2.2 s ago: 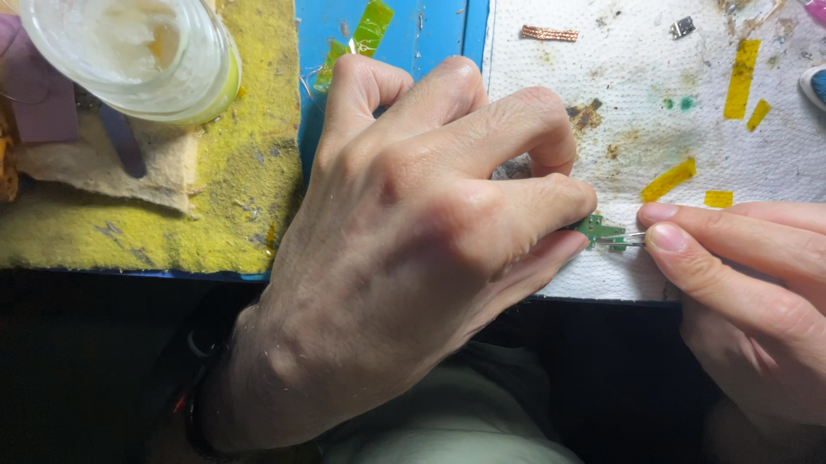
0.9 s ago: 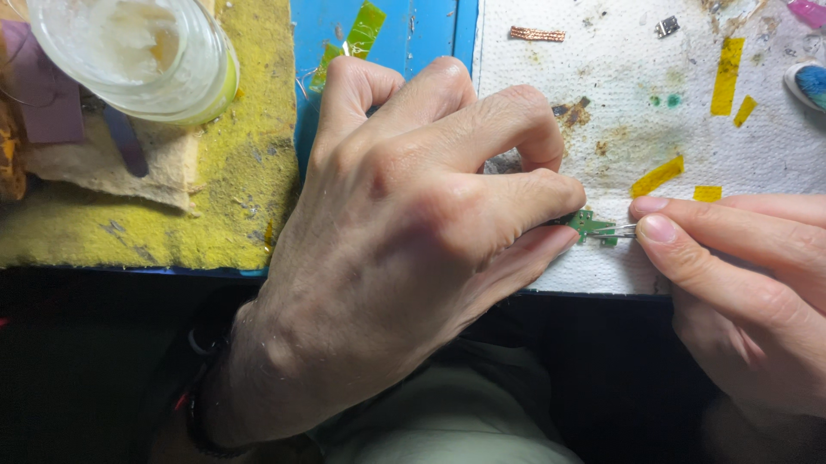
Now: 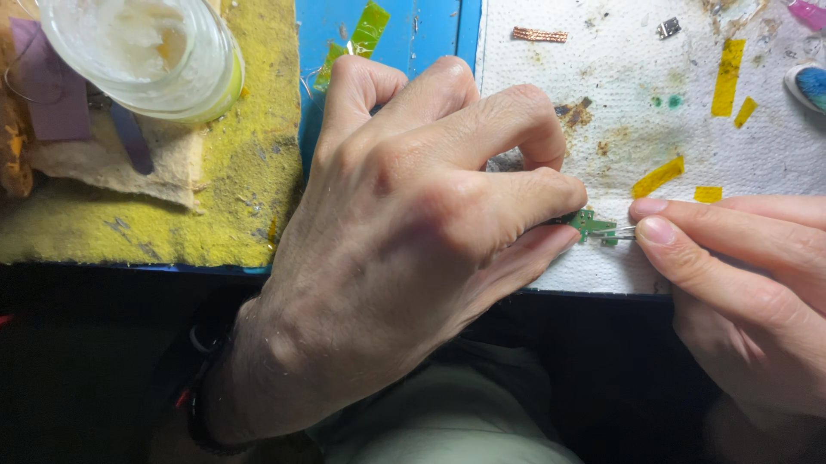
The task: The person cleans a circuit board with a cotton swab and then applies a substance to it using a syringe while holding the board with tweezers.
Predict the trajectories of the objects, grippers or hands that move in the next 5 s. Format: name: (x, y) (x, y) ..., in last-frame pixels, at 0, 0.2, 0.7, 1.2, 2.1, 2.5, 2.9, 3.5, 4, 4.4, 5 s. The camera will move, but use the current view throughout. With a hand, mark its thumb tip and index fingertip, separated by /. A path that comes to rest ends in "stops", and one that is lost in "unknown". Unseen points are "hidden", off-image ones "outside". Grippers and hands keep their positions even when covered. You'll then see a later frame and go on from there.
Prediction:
black curved tweezers: (625, 232) (624, 232) (624, 234) (627, 229) (623, 233) (625, 231) (624, 233) (624, 232) (776, 219) (807, 238) (807, 238)
small green circuit board: (587, 226) (587, 226) (588, 224) (590, 226) (586, 226) (587, 225) (588, 225) (587, 225) (591, 228) (603, 239) (610, 242)
left hand: (577, 218)/(542, 218) (578, 218)/(543, 218) (580, 218)/(543, 217) (579, 216)/(541, 215) (579, 217)/(543, 219) (579, 220)/(542, 219) (580, 217)/(542, 216) (578, 217)/(541, 216) (578, 228)/(561, 214) (587, 244)/(585, 218) (589, 244)/(591, 228)
right hand: (676, 227)/(657, 230) (683, 230)/(654, 232) (680, 235)/(654, 233) (680, 228)/(655, 231) (677, 233)/(653, 231) (676, 230)/(652, 230) (679, 232)/(654, 231) (678, 229)/(654, 235) (787, 228)/(797, 215) outside unknown

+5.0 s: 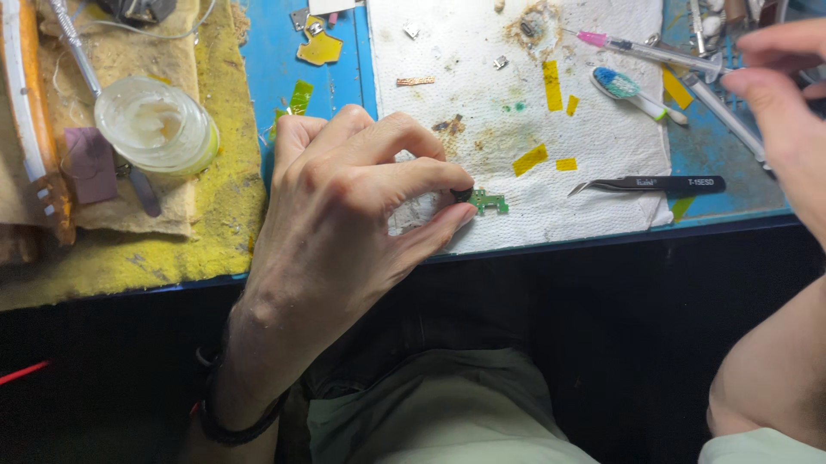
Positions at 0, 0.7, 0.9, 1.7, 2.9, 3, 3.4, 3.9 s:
white cotton swab: hidden (686, 116) (660, 111) (562, 211) (565, 223) (573, 212) (570, 226) (560, 211)
left hand: (474, 207)/(465, 192) (484, 210)/(474, 189) (482, 210)/(471, 190) (459, 190)/(442, 191) (460, 186)/(432, 195) (458, 188)/(434, 196) (460, 188)/(439, 192) (462, 188)/(442, 190)

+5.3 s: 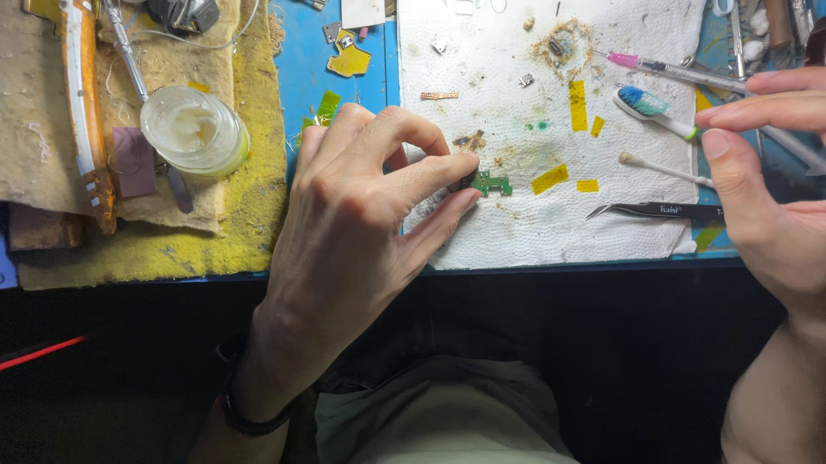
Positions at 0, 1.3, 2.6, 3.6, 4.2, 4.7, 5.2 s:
syringe with pink needle hub: (694, 76) hidden (293, 177) (429, 146) (631, 272) (604, 278) (603, 279)
small glass jar of flux paste: (195, 130) (195, 130) (209, 143) (208, 149) (186, 133) stops
left hand: (475, 195)/(470, 169) (422, 191)/(417, 188) (259, 159)/(97, 87) (267, 160)/(105, 91) (434, 186)/(460, 179) (443, 158)/(450, 182) (438, 154)/(444, 185)

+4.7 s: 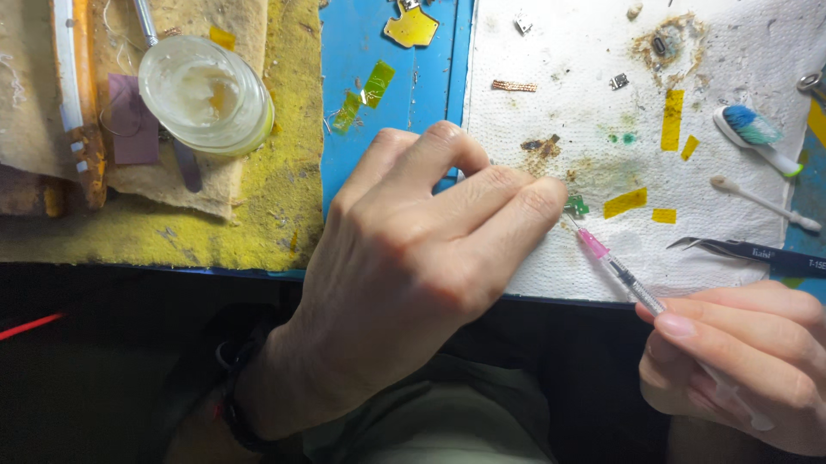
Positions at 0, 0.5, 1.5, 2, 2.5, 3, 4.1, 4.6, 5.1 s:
syringe with pink needle hub: (667, 322) (664, 322) (619, 312) (533, 242) (693, 243) (732, 337) (701, 330) (704, 323) (654, 324)
small green circuit board: (572, 205) (570, 203) (560, 208) stops
small glass jar of flux paste: (206, 97) (206, 97) (247, 133) (293, 186) (269, 149) (272, 141) stops
left hand: (535, 173)/(535, 204) (533, 169)/(529, 207) (318, 108)/(133, 54) (262, 133)/(216, 134) (366, 148)/(125, 70) (535, 216)/(571, 182) (538, 217)/(551, 163) (534, 219)/(534, 197) (529, 198)/(520, 213)
right hand: (664, 335)/(683, 338) (658, 330)/(673, 335) (611, 307)/(642, 304) (468, 198)/(534, 199) (685, 261)/(706, 233) (729, 344)/(754, 340) (693, 336)/(709, 327) (693, 327)/(727, 327) (633, 323)/(672, 348)

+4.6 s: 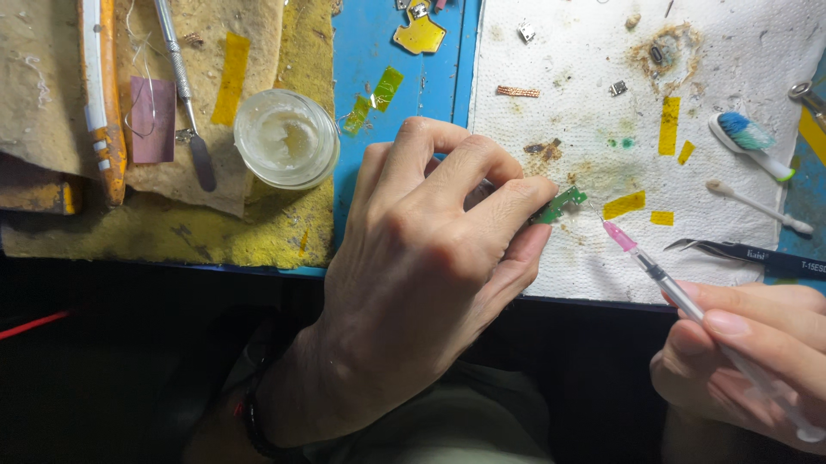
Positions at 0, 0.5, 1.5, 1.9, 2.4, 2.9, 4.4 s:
syringe with pink needle hub: (703, 322) (654, 322) (681, 333) (679, 337) (656, 326) (644, 325) (653, 336)
left hand: (539, 218)/(540, 197) (534, 198)/(526, 212) (533, 215)/(528, 203) (540, 207)/(541, 188) (540, 197)/(521, 213) (537, 191)/(512, 230) (556, 215)/(531, 218)
right hand: (692, 326)/(725, 327) (634, 322)/(672, 347) (665, 325)/(698, 332) (665, 330)/(697, 336) (634, 331)/(676, 360) (628, 323)/(662, 344) (633, 337)/(673, 355)

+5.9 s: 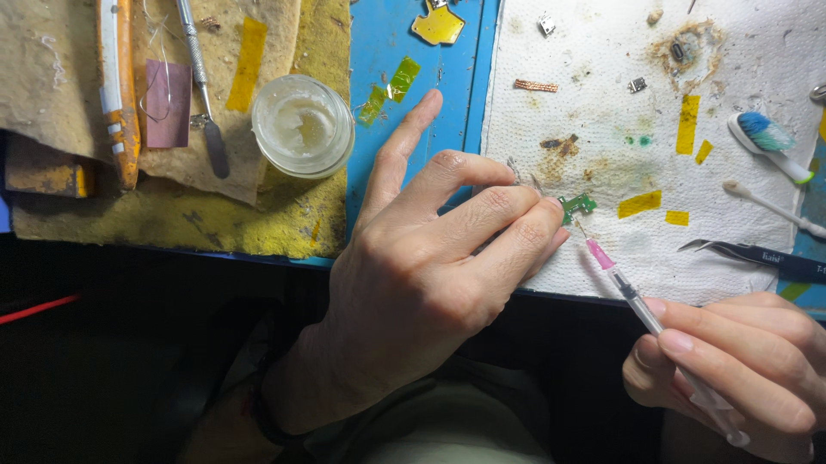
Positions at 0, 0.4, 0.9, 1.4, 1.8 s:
right hand: (644, 334)/(684, 354) (640, 329)/(672, 345) (642, 330)/(673, 346) (645, 319)/(672, 338) (646, 316)/(676, 334)

